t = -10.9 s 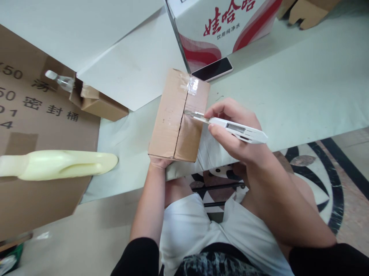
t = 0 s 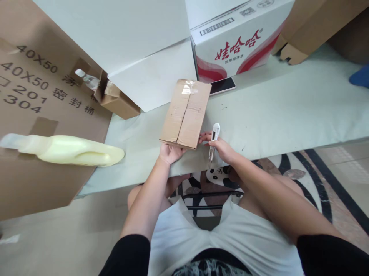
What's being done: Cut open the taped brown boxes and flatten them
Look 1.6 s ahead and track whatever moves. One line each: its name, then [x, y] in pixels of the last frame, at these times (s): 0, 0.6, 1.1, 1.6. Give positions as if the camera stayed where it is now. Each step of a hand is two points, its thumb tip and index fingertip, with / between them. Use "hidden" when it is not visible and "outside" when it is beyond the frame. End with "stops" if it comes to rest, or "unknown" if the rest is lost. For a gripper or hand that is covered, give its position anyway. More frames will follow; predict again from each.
small brown cardboard box: [186, 114] [181, 118] [170, 117] [180, 111]
white utility knife: [214, 140] [218, 130] [213, 133] [213, 133]
left hand: [172, 134]/[183, 130] [166, 137]/[168, 131] [154, 139]/[156, 128] [169, 139]/[167, 129]
right hand: [207, 143]/[200, 146] [215, 128]/[204, 129] [212, 127]/[204, 129] [207, 133]/[198, 137]

